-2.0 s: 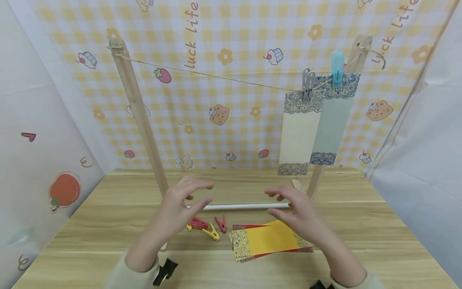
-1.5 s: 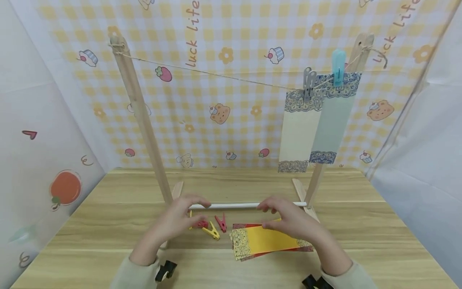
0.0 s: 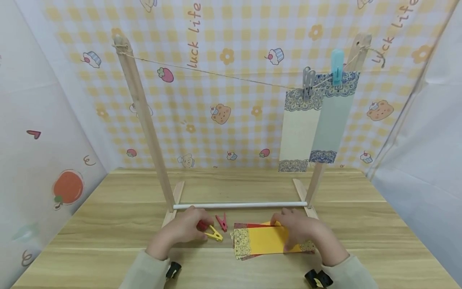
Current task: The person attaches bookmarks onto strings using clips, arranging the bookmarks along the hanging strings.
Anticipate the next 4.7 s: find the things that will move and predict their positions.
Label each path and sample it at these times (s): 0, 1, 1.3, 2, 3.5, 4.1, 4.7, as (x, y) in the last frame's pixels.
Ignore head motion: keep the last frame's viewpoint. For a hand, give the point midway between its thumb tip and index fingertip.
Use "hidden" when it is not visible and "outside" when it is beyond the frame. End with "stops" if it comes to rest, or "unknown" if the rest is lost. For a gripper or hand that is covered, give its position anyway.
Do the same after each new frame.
yellow bookmark with patterned ends: (273, 239) (274, 240) (274, 239) (275, 236) (266, 230) (261, 227) (257, 218)
yellow plastic clip: (215, 234) (215, 230) (214, 228) (213, 222) (210, 208) (207, 199) (203, 193)
left hand: (206, 236) (207, 228) (209, 225) (210, 220) (208, 207) (205, 199) (200, 192)
right hand: (276, 242) (282, 244) (282, 244) (282, 235) (276, 229) (272, 227) (269, 222)

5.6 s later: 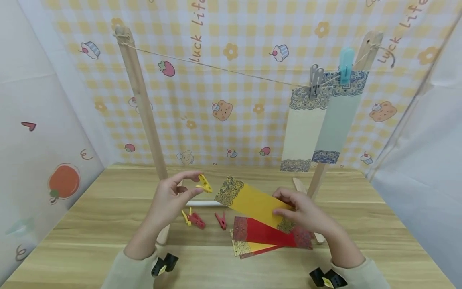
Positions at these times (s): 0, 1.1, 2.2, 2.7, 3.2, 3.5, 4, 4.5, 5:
yellow bookmark with patterned ends: (257, 206) (270, 176) (276, 150) (279, 140) (279, 135) stops
yellow plastic clip: (205, 184) (212, 153) (228, 107) (243, 94) (255, 78) (267, 67) (280, 66) (282, 76) (279, 80)
left hand: (199, 183) (206, 152) (224, 104) (240, 91) (254, 72) (266, 58) (282, 55) (285, 64) (282, 68)
right hand: (270, 211) (282, 190) (282, 166) (282, 157) (281, 151) stops

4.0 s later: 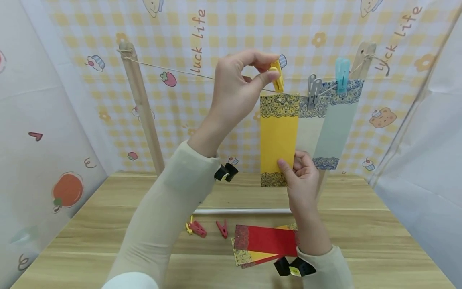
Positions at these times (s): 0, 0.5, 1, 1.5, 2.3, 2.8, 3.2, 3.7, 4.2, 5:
yellow plastic clip: (277, 76) (280, 85) (277, 90) (279, 94) stops
left hand: (279, 66) (283, 74) (279, 78) (283, 84) (282, 80) (272, 84) (264, 94) (229, 127) (211, 163) (213, 210)
right hand: (280, 156) (281, 155) (281, 155) (280, 156) (280, 157) (290, 158) (294, 160) (304, 175) (298, 188) (273, 227)

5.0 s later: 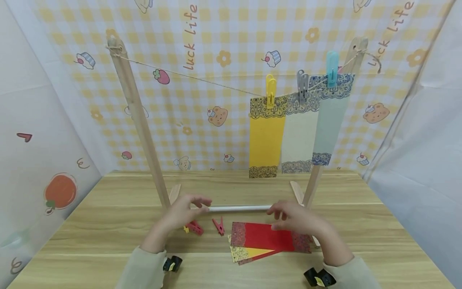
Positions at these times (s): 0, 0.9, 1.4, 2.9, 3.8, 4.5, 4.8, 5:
red bookmark with patterned ends: (270, 237) (270, 236) (270, 238) (268, 235) (261, 228) (259, 224) (259, 220) (260, 218)
red plastic clip: (219, 227) (221, 229) (220, 231) (219, 215) (211, 196) (212, 191) (211, 188) (209, 182)
left hand: (207, 207) (213, 224) (214, 229) (217, 212) (207, 193) (209, 189) (208, 185) (204, 179)
right hand: (267, 224) (267, 240) (267, 241) (261, 228) (254, 215) (253, 213) (253, 210) (256, 208)

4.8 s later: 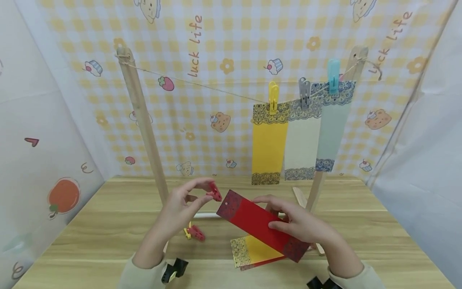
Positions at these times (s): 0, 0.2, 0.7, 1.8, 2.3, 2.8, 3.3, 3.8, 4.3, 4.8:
red bookmark with patterned ends: (262, 225) (263, 222) (254, 212) (240, 173) (242, 163) (249, 151) (251, 147) (239, 148) stops
red plastic clip: (215, 192) (213, 186) (204, 167) (206, 117) (213, 100) (221, 88) (229, 83) (233, 85) (232, 93) (234, 97)
left hand: (211, 190) (208, 184) (198, 165) (202, 113) (207, 95) (218, 82) (228, 75) (232, 77) (232, 84) (234, 88)
right hand: (256, 215) (259, 213) (255, 204) (247, 174) (248, 162) (255, 152) (256, 147) (245, 149) stops

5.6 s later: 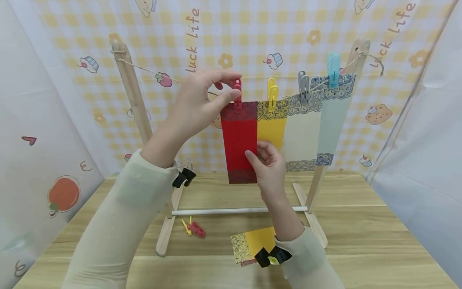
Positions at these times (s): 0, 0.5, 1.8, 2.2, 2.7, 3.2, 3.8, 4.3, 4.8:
yellow bookmark with patterned ends: (264, 241) (264, 241) (264, 241) (264, 241) (264, 241) (264, 241) (268, 249) stops
left hand: (238, 83) (238, 84) (188, 164) (182, 195) (179, 218) (180, 225) (180, 231) (182, 236) (185, 231)
right hand: (246, 148) (252, 156) (266, 193) (262, 209) (258, 228) (259, 240) (265, 248) stops

